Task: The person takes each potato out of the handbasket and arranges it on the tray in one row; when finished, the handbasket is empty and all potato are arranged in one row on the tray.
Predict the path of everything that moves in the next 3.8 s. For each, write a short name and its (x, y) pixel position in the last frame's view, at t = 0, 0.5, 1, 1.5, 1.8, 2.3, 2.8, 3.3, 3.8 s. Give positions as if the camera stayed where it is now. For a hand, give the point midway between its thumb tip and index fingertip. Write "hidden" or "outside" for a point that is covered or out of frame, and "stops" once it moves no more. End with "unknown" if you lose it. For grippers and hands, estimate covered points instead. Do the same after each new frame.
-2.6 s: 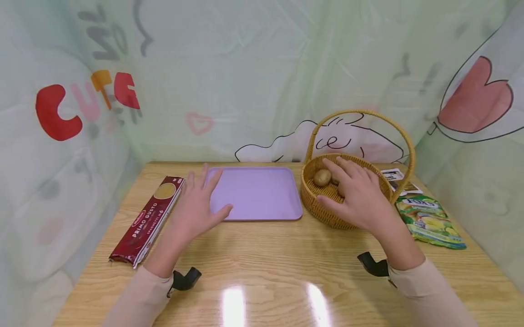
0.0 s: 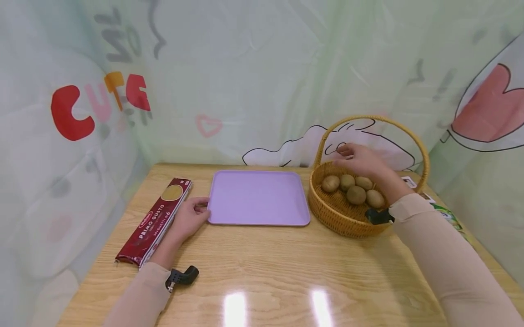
brown potato: (330, 183) (330, 183) (328, 184) (328, 185) (327, 185) (328, 182) (332, 177) (327, 176) (308, 171)
right hand: (346, 156) (341, 170) (338, 181) (339, 182) (335, 185) (334, 181) (340, 174) (334, 173) (315, 168)

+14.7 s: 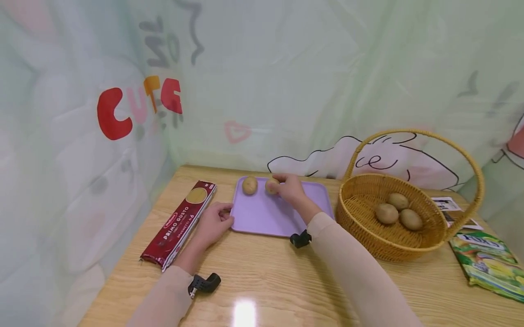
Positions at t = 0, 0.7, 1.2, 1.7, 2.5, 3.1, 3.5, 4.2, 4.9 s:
right hand: (282, 180) (279, 180) (287, 185) (304, 183) (346, 172) (381, 162) (391, 170) (392, 192) (392, 206)

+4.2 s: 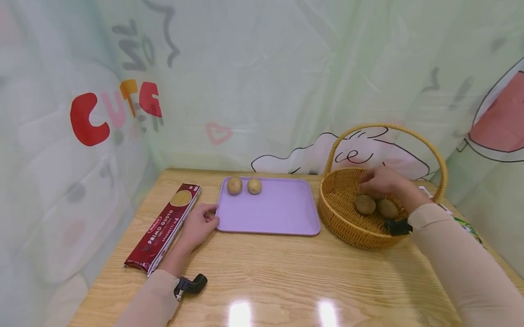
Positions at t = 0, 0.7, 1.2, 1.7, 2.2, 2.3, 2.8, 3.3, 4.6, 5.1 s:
brown potato: (365, 204) (359, 202) (357, 201) (354, 193) (338, 182) (335, 182) (313, 183) (289, 185) (273, 184) (272, 184)
right hand: (369, 184) (370, 198) (365, 197) (360, 190) (347, 179) (345, 179) (324, 181) (299, 182) (286, 179) (292, 183)

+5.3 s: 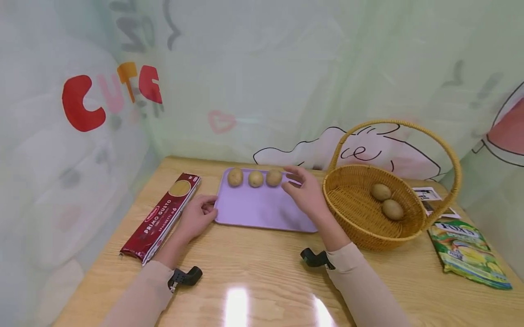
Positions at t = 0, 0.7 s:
right hand: (295, 176) (344, 154)

